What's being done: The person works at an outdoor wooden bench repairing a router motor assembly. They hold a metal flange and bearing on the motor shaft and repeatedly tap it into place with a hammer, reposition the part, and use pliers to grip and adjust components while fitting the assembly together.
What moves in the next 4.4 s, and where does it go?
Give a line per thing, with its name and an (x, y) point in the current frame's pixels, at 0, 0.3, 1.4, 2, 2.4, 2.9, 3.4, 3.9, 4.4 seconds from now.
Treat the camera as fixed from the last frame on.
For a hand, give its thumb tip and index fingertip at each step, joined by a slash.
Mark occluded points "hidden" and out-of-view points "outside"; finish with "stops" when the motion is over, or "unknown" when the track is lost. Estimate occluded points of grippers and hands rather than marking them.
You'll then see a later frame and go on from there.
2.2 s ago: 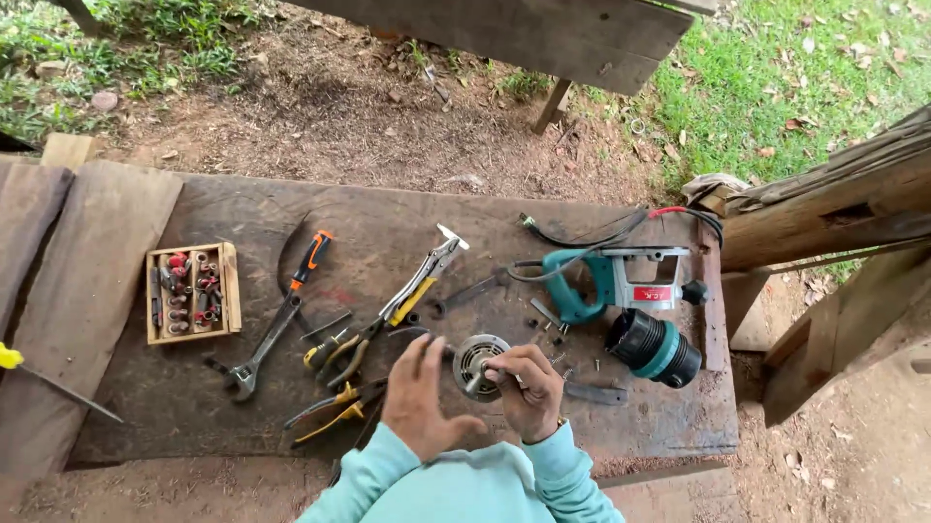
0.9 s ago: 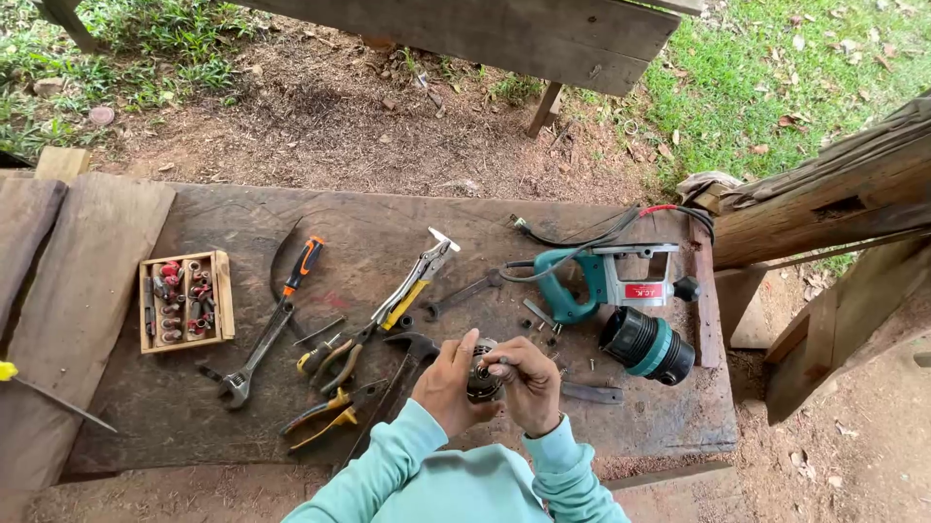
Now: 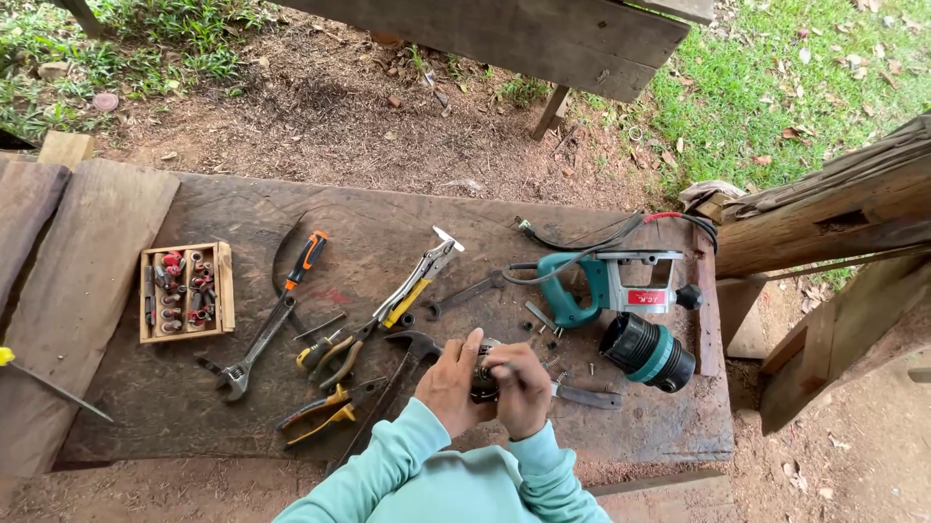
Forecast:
motor armature with round metal flange: (484, 373) (486, 365) (482, 390) (495, 403) (494, 408) (514, 407) (506, 438) (501, 451) (499, 458)
long-nose pliers with worn yellow-black handles: (343, 354) (343, 354) (328, 346) (424, 427) (429, 431) (397, 424) (438, 406) (444, 414) (448, 421)
thin metal punch: (499, 365) (534, 369) hidden hidden (478, 447) (478, 447) hidden hidden hidden
left hand: (495, 407)/(474, 327) (496, 403)/(468, 323) (342, 365)/(329, 367) (425, 464)/(405, 447) (428, 467)/(402, 455) (401, 463)/(375, 452) (412, 423)/(406, 396) (417, 436)/(416, 402) (427, 447)/(412, 416)
right hand: (490, 366)/(488, 361) (532, 364)/(527, 360) (469, 408)/(475, 368) (483, 424)/(493, 379) (486, 424)/(495, 384) (494, 425)/(509, 383) (499, 477)/(481, 433) (501, 485)/(481, 443) (505, 495)/(491, 456)

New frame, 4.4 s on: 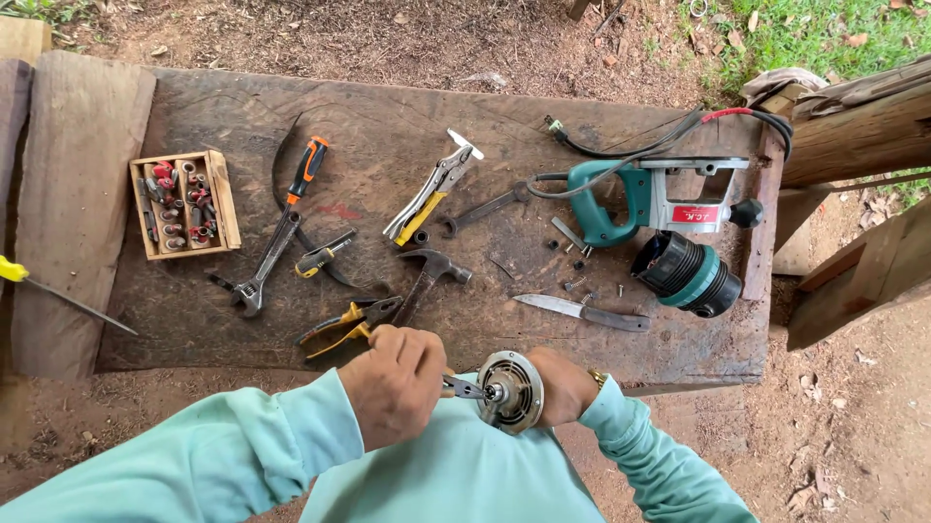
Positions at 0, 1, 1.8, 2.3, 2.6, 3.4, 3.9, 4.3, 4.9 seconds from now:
motor armature with round metal flange: (509, 392) (505, 382) (503, 387) (504, 386) (504, 384) (504, 384) (503, 379) stops
long-nose pliers with worn yellow-black handles: (442, 382) (424, 395) (429, 396) (431, 396) (431, 395) (430, 393) (428, 390) (425, 386) (425, 382)
left hand: (430, 387)/(415, 354) (439, 423)/(395, 443) (430, 425)/(387, 419) (439, 421)/(394, 446) (442, 413)/(401, 444) (431, 425)/(390, 424) (433, 409)/(394, 436) (425, 424)/(397, 424) (392, 419)/(389, 388)
right hand: (513, 427)/(501, 388) (501, 406)/(496, 368) (502, 413)/(497, 381) (496, 409)/(495, 370) (494, 400)/(500, 360) (496, 402)/(495, 360) (491, 393)/(497, 353) (488, 396)/(491, 357) (499, 390)/(499, 348)

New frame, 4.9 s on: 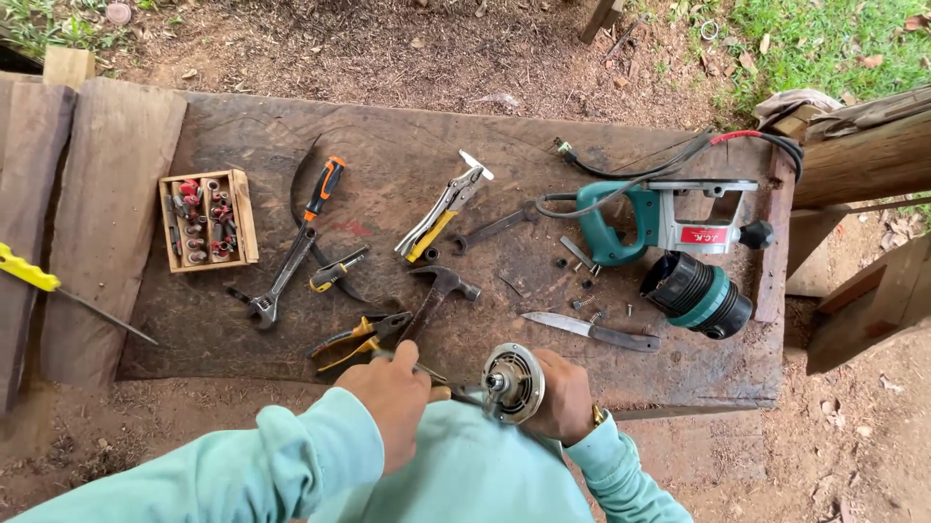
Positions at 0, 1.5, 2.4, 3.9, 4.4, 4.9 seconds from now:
motor armature with round metal flange: (512, 384) (517, 374) (535, 349) (512, 349) (504, 352) (502, 358)
long-nose pliers with worn yellow-black handles: (436, 389) (441, 380) (439, 351) (442, 350) (428, 370) (427, 372)
left hand: (403, 424)/(401, 393) (462, 393)/(445, 393) (457, 389)/(428, 393) (465, 383)/(441, 372) (458, 379)/(438, 420) (459, 378)/(438, 391)
right hand: (509, 401)/(509, 359) (516, 387)/(521, 359) (515, 356)/(532, 327) (509, 355)/(506, 319) stops

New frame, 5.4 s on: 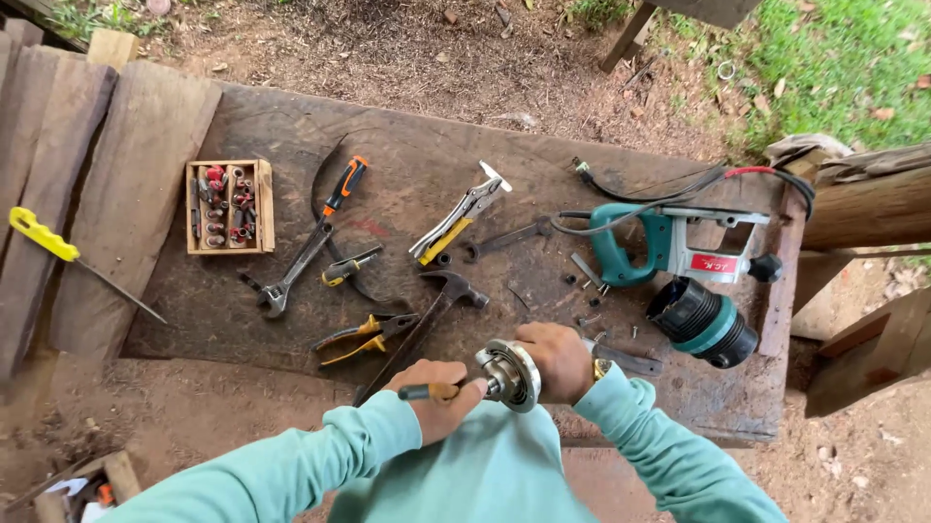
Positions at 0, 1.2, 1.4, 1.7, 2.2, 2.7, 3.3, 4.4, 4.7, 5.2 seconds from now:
motor armature with round metal flange: (509, 375) (515, 352) (506, 358) (502, 371) (503, 363) (499, 348) (496, 370) (449, 370) stops
long-nose pliers with worn yellow-black handles: (441, 391) (434, 393) (428, 408) (450, 445) (433, 402) (425, 399) (378, 345) (481, 348) (453, 331) (477, 346)
left hand: (480, 391)/(450, 396) (483, 377)/(488, 423) (476, 379)/(469, 409) (479, 407)/(446, 399) (481, 383)/(459, 414) (463, 369)/(484, 423) (388, 336)/(369, 306) (452, 364)/(446, 317) (450, 358)/(431, 349) (455, 364)/(439, 344)
right hand: (513, 383)/(507, 354) (501, 324)/(514, 311) (505, 342)/(503, 317) (508, 374)/(496, 346) (507, 359)/(493, 334) (499, 337)/(498, 307) (471, 397)/(474, 344) (434, 402)/(424, 360) (438, 395)/(426, 359) (442, 406)/(425, 364)

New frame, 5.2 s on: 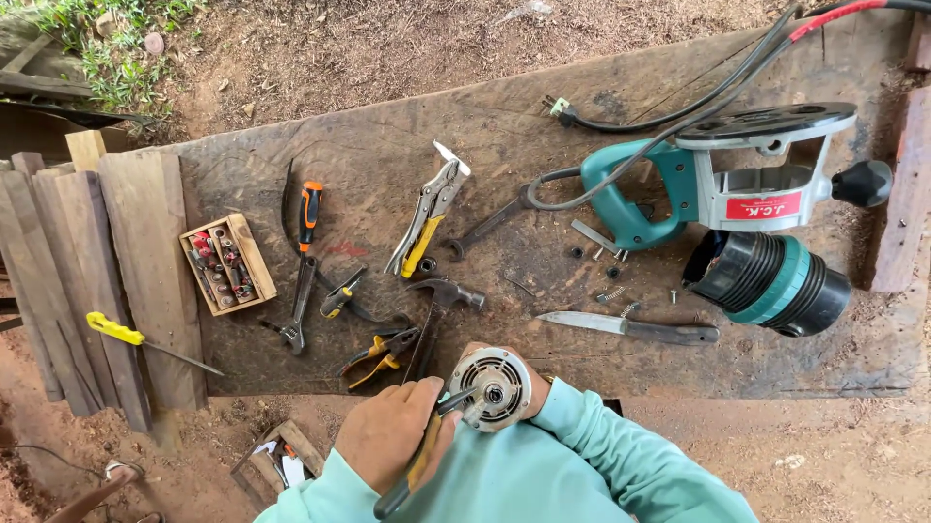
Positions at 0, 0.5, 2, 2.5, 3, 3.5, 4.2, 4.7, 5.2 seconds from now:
motor armature with round metal flange: (490, 388) (491, 387) (536, 280) (523, 310) (538, 287) (524, 304) (501, 334) stops
long-nose pliers with worn yellow-black handles: (425, 443) (438, 452) (373, 304) (384, 314) stops
claw hammer with dark handle: (425, 344) (425, 344) (425, 344) (425, 344) (425, 344) (425, 344) (425, 344) (425, 344) (470, 325)
thin metal punch: hidden hidden hidden hidden (467, 333) (482, 306) (518, 285) (521, 320) (527, 316)
left hand: (454, 414)/(436, 392) (460, 425)/(440, 400) (421, 317)/(417, 291) (529, 373)/(527, 365) (458, 344)/(453, 338) (485, 310)/(482, 300) (476, 330)/(454, 297) (435, 350)/(407, 334) (481, 331)/(466, 312)
right hand: (481, 426)/(459, 382) (480, 425)/(462, 379) (528, 303)/(538, 259) (523, 328)/(525, 281) (543, 290)/(545, 255) (525, 331)/(557, 256) (521, 303)/(506, 281) (519, 335)/(515, 325) (530, 324)/(529, 307)

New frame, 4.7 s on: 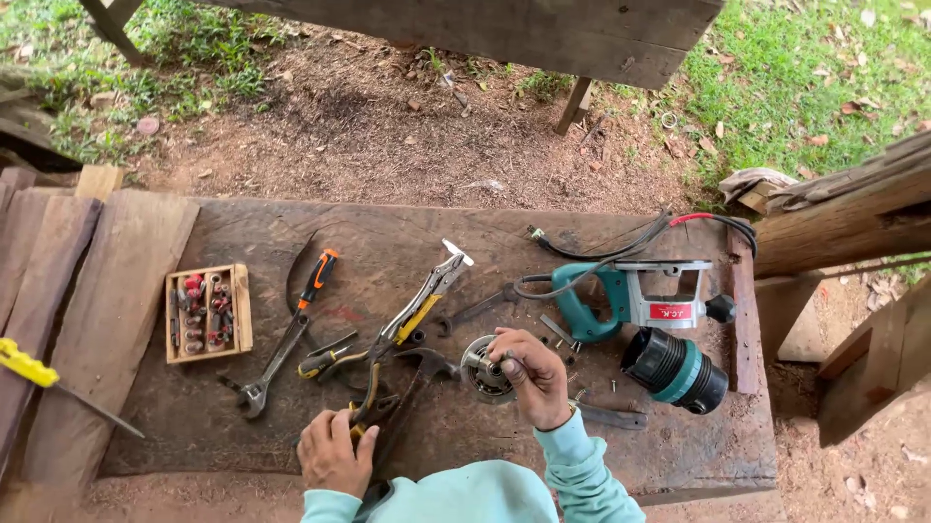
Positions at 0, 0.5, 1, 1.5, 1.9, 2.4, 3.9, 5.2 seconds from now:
claw hammer with dark handle: (399, 418) (396, 413) (392, 424) (361, 437) (354, 445) (341, 517) (438, 372) (446, 353)
thin metal punch: (503, 356) (508, 353) (504, 359) (500, 358) (499, 355) hidden (489, 371) (500, 379)
left hand: (374, 428)/(346, 410) (412, 418)/(401, 396) (414, 427)/(397, 410) (403, 427)/(391, 404) (408, 420)/(394, 392) (434, 455)/(454, 405) (478, 355)/(463, 348) (479, 331)/(457, 335)

